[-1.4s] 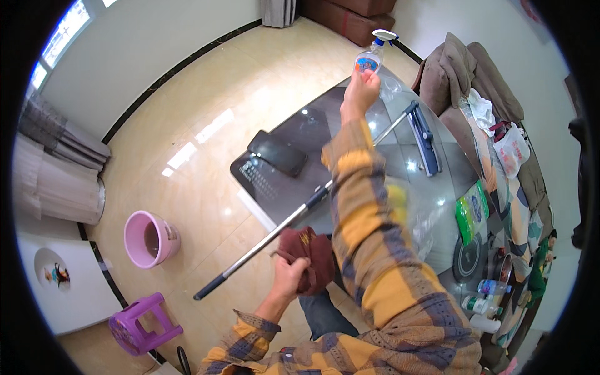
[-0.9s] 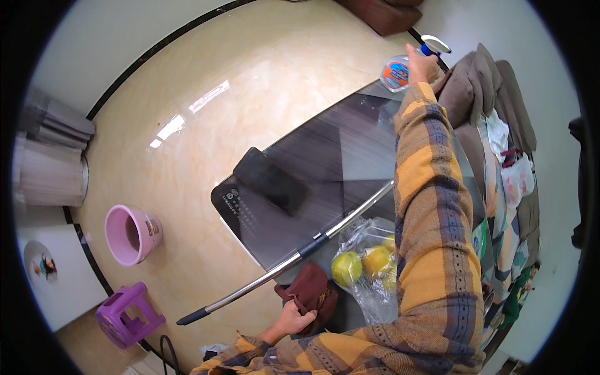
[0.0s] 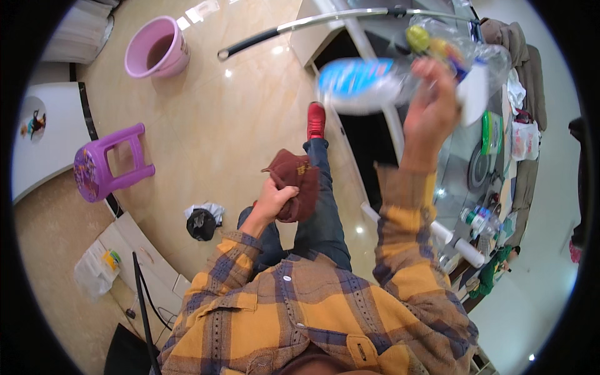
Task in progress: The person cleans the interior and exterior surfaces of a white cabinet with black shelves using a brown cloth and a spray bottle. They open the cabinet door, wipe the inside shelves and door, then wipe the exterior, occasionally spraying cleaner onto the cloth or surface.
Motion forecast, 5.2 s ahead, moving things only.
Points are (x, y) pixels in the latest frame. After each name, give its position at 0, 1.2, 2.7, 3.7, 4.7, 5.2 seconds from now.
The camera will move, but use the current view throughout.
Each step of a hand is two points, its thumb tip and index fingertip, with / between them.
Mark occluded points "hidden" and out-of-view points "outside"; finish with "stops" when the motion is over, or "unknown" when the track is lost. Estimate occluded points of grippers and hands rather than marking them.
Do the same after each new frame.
clear spray bottle with white and blue trigger: (380, 84) (345, 193) (394, 180) (395, 185) stops
brown cloth: (294, 184) (287, 152) (288, 158) (354, 144) (361, 172) (357, 159)
left hand: (296, 188)/(298, 168) (278, 148)/(281, 147) (285, 155)/(288, 150) (303, 175)/(305, 170) (262, 176)/(263, 167) (270, 163)/(274, 154)
right hand: (427, 73)/(432, 58) (344, 177)/(350, 176) (405, 176)/(415, 176) (345, 152)/(342, 147) (358, 183)/(358, 178) (354, 164)/(353, 160)

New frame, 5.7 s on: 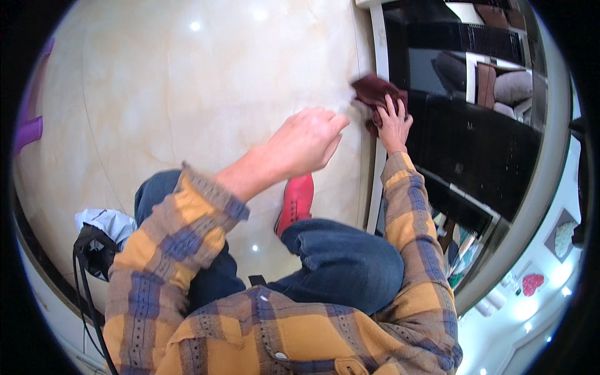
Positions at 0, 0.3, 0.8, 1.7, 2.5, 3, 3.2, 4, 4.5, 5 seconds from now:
clear spray bottle with white and blue trigger: (425, 218) (425, 218) (425, 218) (425, 218) (425, 218) (425, 218) (423, 215) (382, 191) (422, 174) (406, 177)
brown cloth: (379, 99) (374, 50) (374, 92) (416, 43) (383, 209) (381, 209) (384, 209) (423, 167) (348, 235) (353, 281)
left hand: (335, 137)/(342, 125) (312, 115)/(320, 99) (289, 127)/(303, 113) (262, 136)/(276, 117) (320, 179)/(334, 172) (408, 216)/(421, 206) (419, 221)/(427, 205) (376, 198)/(381, 178) (419, 181)/(421, 162) (398, 181)/(400, 165)
right hand: (381, 118)/(377, 103) (371, 49)/(371, 41) (371, 108)/(371, 96) (403, 38)/(417, 37) (372, 215)/(385, 213) (364, 211)/(381, 208) (362, 210)/(379, 208) (414, 166)/(421, 164) (341, 244)/(350, 241) (355, 283)/(354, 277)

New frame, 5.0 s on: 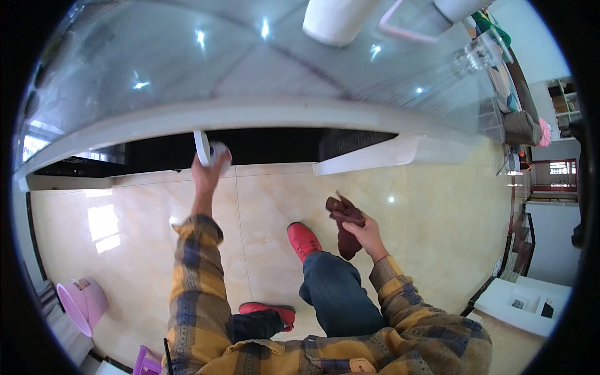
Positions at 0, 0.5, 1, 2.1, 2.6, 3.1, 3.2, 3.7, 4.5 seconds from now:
clear spray bottle with white and blue trigger: (215, 153) (264, 347) outside hidden hidden outside outside outside outside
brown cloth: (345, 221) (413, 269) (469, 277) (531, 70) outside outside outside outside outside
left hand: (224, 156)/(211, 150) (277, 340)/(254, 317) (395, 371)/(374, 350) unknown
right hand: (345, 224)/(346, 213) (418, 268)/(409, 249) (481, 267)/(470, 250) (531, 52)/(518, 54) outside outside outside outside outside

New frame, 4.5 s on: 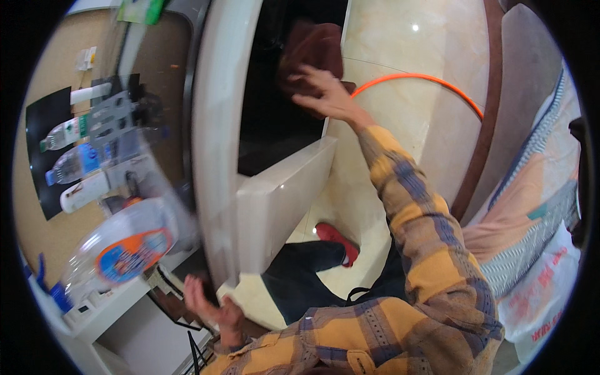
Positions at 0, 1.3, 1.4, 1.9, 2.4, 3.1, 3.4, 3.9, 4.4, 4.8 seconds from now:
brown cloth: (312, 58) (309, 61) (304, 48) (315, 87) (306, 8) outside outside (304, 41) outside (311, 17)
left hand: (222, 297)/(194, 280) (194, 318)/(186, 319) (198, 319)/(182, 312) (213, 294)/(199, 287) (205, 297)/(187, 288) (191, 333)/(183, 323) (196, 340)/(188, 333) (193, 323)/(184, 333) (186, 323)/(183, 329) (187, 322)/(183, 326)
right hand: (301, 106)/(298, 87) (307, 64)/(299, 58) (303, 54)/(296, 43) (317, 86)/(319, 77) outside outside outside (300, 42)/(298, 40) outside (307, 16)/(305, 11)

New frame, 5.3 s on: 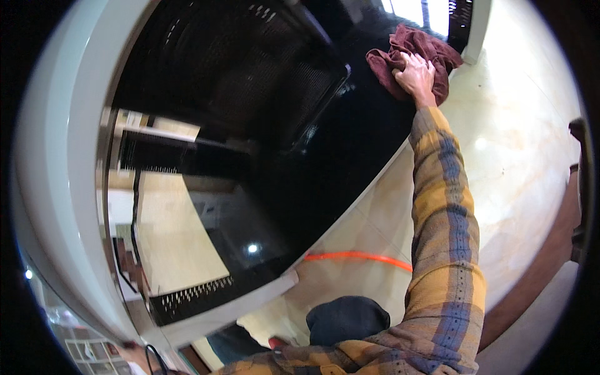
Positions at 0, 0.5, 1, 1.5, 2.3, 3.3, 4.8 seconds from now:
brown cloth: (413, 64) (284, 208) (275, 174) (320, 173) (373, 122) (348, 134) (390, 110)
right hand: (396, 71)/(401, 53) (279, 236)/(269, 225) (250, 196)/(242, 180) (324, 186)/(316, 181) (377, 129)/(373, 121) (318, 158)/(322, 138) (377, 128)/(385, 110)

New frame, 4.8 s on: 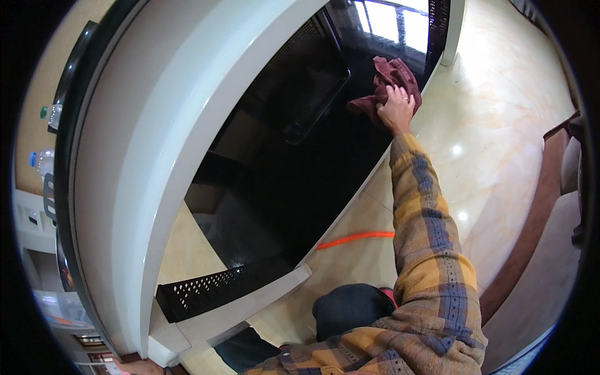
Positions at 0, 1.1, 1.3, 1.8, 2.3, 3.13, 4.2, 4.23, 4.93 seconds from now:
brown cloth: (388, 92) (331, 206) (324, 220) (347, 268) hidden outside hidden hidden hidden
left hand: (114, 353)/(110, 338) (130, 350)/(123, 333) (132, 352)/(125, 334) (148, 353)/(142, 337) outside unknown
right hand: (382, 103)/(388, 88) (298, 213)/(302, 189) (294, 212)/(303, 188) (339, 289)/(350, 258) unknown

